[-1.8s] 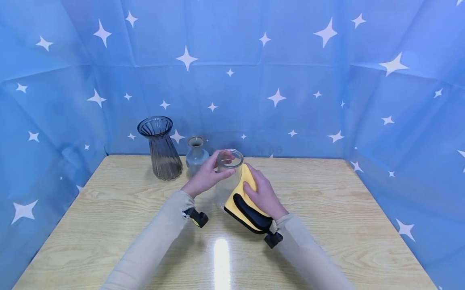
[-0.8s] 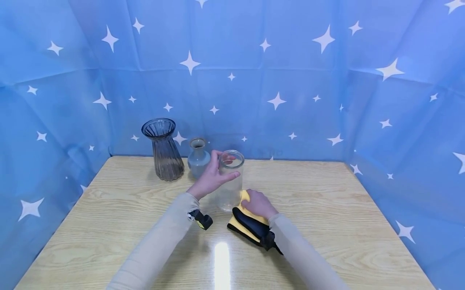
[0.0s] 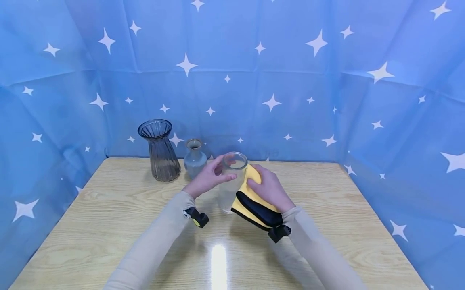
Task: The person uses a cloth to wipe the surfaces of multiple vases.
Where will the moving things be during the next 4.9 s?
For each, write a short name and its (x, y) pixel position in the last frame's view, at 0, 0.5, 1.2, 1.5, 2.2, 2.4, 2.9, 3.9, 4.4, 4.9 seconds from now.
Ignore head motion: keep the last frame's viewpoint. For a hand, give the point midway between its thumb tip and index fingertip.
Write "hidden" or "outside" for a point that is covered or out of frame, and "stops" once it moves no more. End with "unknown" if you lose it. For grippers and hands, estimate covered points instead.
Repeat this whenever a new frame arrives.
yellow and black cloth: (253, 201) (252, 196) (253, 220) (252, 226) (256, 219) (258, 213) (260, 201) (256, 223) (255, 227) (257, 220)
right hand: (253, 173) (257, 164) (252, 191) (253, 200) (255, 191) (257, 184) (259, 169) (255, 192) (254, 206) (253, 194)

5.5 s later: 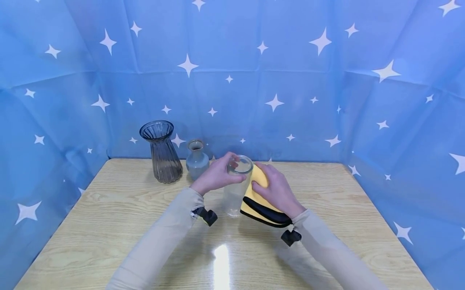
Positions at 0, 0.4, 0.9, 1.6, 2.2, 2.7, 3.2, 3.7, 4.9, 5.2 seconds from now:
yellow and black cloth: (261, 201) (259, 200) (258, 216) (258, 228) (261, 227) (263, 209) (266, 199) (260, 207) (260, 228) (262, 227)
right hand: (258, 173) (259, 172) (256, 188) (256, 207) (255, 208) (258, 188) (259, 173) (258, 181) (257, 206) (257, 205)

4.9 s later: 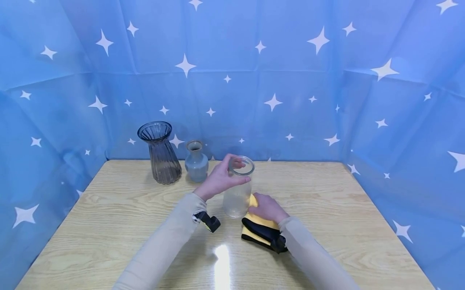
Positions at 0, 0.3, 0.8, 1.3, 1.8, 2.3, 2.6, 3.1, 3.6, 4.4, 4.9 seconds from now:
yellow and black cloth: (259, 228) (262, 227) (263, 212) (265, 197) (261, 213) (260, 228) (261, 229) (263, 225) (263, 211) (262, 201) (259, 217)
right hand: (256, 206) (256, 205) (259, 188) (262, 167) (257, 187) (256, 203) (255, 206) (257, 202) (258, 184) (261, 171) (257, 192)

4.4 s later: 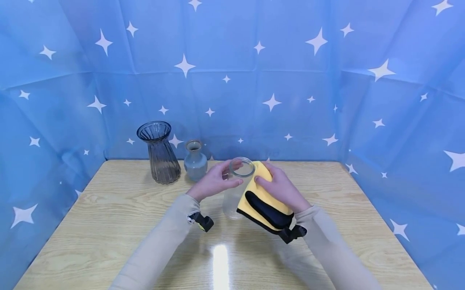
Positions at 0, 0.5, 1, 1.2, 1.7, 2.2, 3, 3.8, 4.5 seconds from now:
yellow and black cloth: (261, 201) (258, 217) (258, 227) (259, 228) (263, 223) (265, 206) (263, 199) (257, 218) (257, 230)
right hand: (260, 171) (256, 192) (255, 206) (255, 207) (257, 202) (260, 183) (258, 172) (254, 191) (256, 207)

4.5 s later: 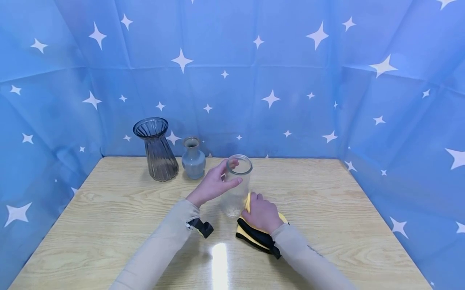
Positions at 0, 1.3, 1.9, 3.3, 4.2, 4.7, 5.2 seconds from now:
yellow and black cloth: (256, 228) (259, 198) (254, 206) (256, 227) (261, 199) (253, 200) (254, 217)
right hand: (254, 205) (260, 169) (257, 174) (252, 202) (260, 171) (258, 170) (252, 187)

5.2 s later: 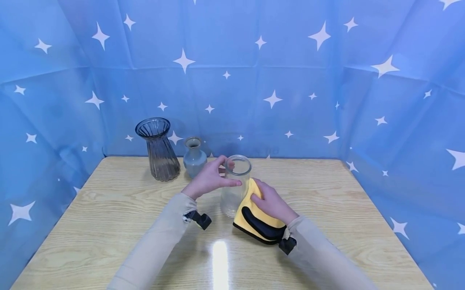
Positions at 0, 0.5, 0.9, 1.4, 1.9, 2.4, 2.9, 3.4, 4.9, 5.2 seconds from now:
yellow and black cloth: (256, 217) (257, 227) (257, 227) (261, 210) (262, 199) (261, 205) (259, 223) (261, 226) (264, 199) (264, 209)
right hand: (253, 187) (254, 200) (254, 202) (257, 181) (258, 170) (256, 176) (254, 195) (254, 201) (256, 173) (254, 182)

